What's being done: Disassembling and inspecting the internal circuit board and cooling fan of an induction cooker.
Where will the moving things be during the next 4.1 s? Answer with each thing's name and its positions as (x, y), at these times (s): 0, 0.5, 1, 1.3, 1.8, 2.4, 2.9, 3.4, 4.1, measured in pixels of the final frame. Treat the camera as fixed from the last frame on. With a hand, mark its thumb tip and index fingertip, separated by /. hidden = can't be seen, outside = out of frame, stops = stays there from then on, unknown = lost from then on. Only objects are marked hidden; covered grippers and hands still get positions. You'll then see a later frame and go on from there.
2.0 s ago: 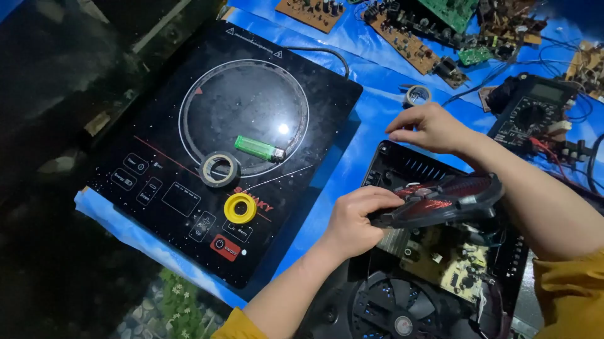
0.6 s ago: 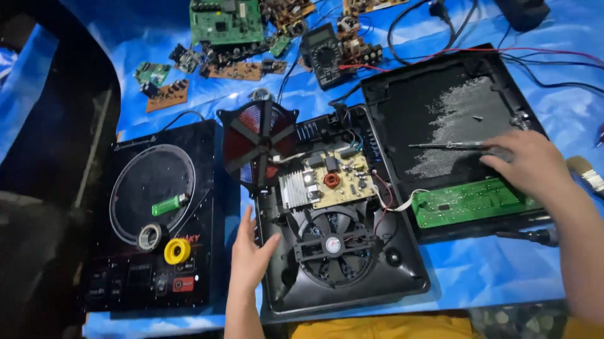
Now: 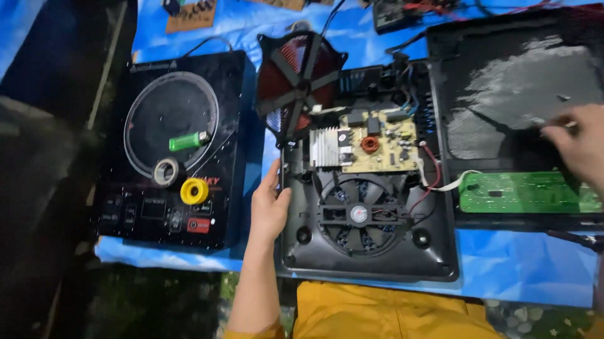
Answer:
clear-handled tester screwdriver: (524, 127) (545, 160) (573, 203) (514, 153) (428, 127) (394, 138) (396, 133) (398, 138) (399, 143)
left hand: (287, 195)/(278, 162) (283, 201)/(269, 170) (299, 209)/(295, 178) (344, 194)/(351, 169) (368, 193)/(363, 179) (376, 181)/(383, 164) (365, 172)/(364, 161) (374, 172)/(376, 158) (377, 178)/(384, 161)

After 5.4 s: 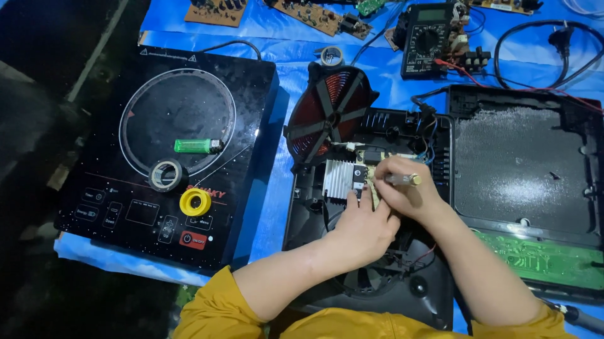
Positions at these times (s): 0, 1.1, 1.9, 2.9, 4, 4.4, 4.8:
clear-handled tester screwdriver: (397, 179) (402, 175) (389, 171) (369, 150) (367, 158) (370, 159) (374, 159)
left hand: (393, 230)/(388, 211) (391, 222)/(386, 216) (390, 222)/(386, 221) (357, 172)/(352, 166) (379, 166)/(379, 156) (374, 166)/(372, 164) (375, 165)/(374, 163)
right hand: (378, 178)/(374, 178) (376, 176)/(376, 176) (372, 174)/(368, 170) (359, 169)/(358, 159) (370, 160)/(370, 160) (375, 163)/(368, 155) (367, 165)/(367, 152)

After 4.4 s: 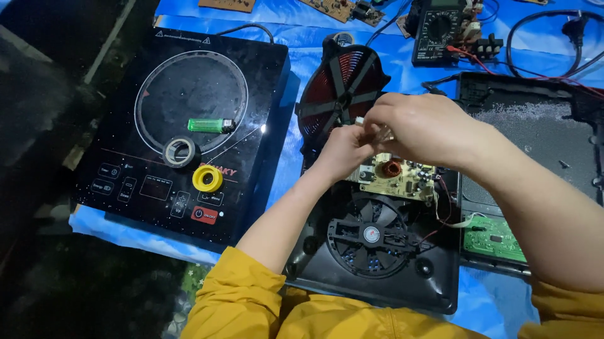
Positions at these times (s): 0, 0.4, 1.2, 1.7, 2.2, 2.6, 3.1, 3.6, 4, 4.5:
clear-handled tester screwdriver: (380, 137) (384, 136) (428, 150) (442, 158) (390, 144) (389, 139) (380, 140) (383, 140) (382, 139) (377, 140)
left hand: (383, 147)/(381, 145) (384, 146)/(383, 145) (377, 150)/(378, 147) (384, 156)/(385, 149) (373, 154)/(388, 130) (379, 150)/(385, 133) (377, 149)/(381, 137) (380, 150)/(381, 136) (376, 150)/(380, 135) (376, 149)/(382, 147)
right hand: (385, 141)/(378, 133) (377, 143)/(377, 130) (459, 152)/(453, 146) (476, 163)/(471, 155) (407, 147)/(404, 135) (395, 137)/(396, 138) (385, 142)/(387, 139) (389, 139)/(388, 137) (386, 139)/(387, 138) (378, 132)/(385, 133)

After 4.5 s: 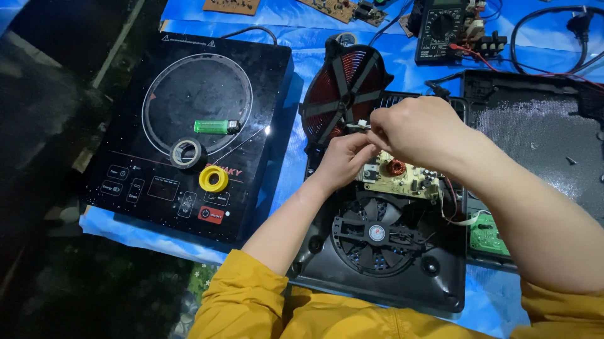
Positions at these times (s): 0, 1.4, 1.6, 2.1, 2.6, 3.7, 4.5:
right hand: (379, 131)/(386, 132) (384, 148)/(371, 129) (379, 143)/(380, 134) (385, 145)/(376, 129) (381, 130)/(388, 131) (377, 139)/(381, 125) (393, 137)/(389, 136)

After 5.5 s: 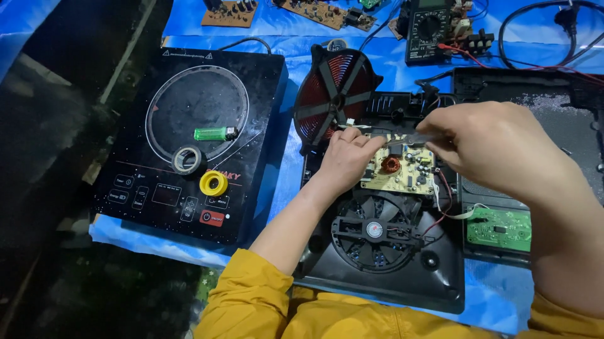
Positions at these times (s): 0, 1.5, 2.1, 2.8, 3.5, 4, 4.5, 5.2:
clear-handled tester screwdriver: (415, 139) (377, 141) (378, 144) (373, 143) (370, 142) (370, 136) (364, 145) (362, 142)
right hand: (433, 144)/(429, 131) (388, 141)/(391, 143) (388, 143)/(388, 144) (380, 142)/(379, 144) (374, 139)/(372, 142) (358, 139)/(367, 129) (366, 149)/(364, 145) (371, 132)/(375, 137)

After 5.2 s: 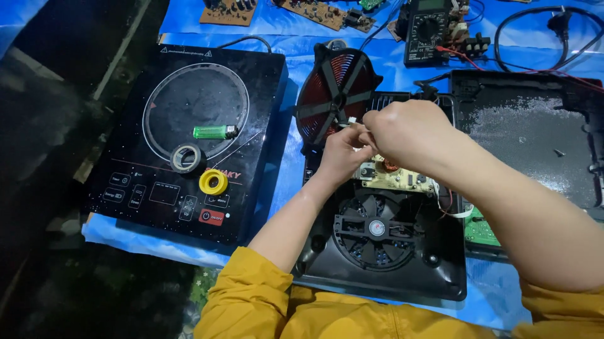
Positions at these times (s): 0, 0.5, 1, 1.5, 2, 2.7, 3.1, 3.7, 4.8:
clear-handled tester screwdriver: (368, 138) (367, 139) (374, 134) (372, 134) (374, 135) (402, 137) (416, 139) (421, 145) (429, 146)
left hand: (377, 147)/(376, 142) (377, 147)/(373, 137) (378, 145)/(373, 127) (376, 146)/(372, 134) (378, 145)/(372, 132) (374, 150)/(382, 137) (379, 150)/(385, 136) (376, 151)/(377, 145) (378, 151)/(379, 146)
right hand: (378, 129)/(381, 134) (372, 130)/(377, 138) (380, 131)/(386, 133) (373, 135)/(382, 131) (377, 137)/(378, 131) (413, 144)/(406, 131) (424, 144)/(423, 132) (426, 149)/(426, 136) (431, 153)/(434, 142)

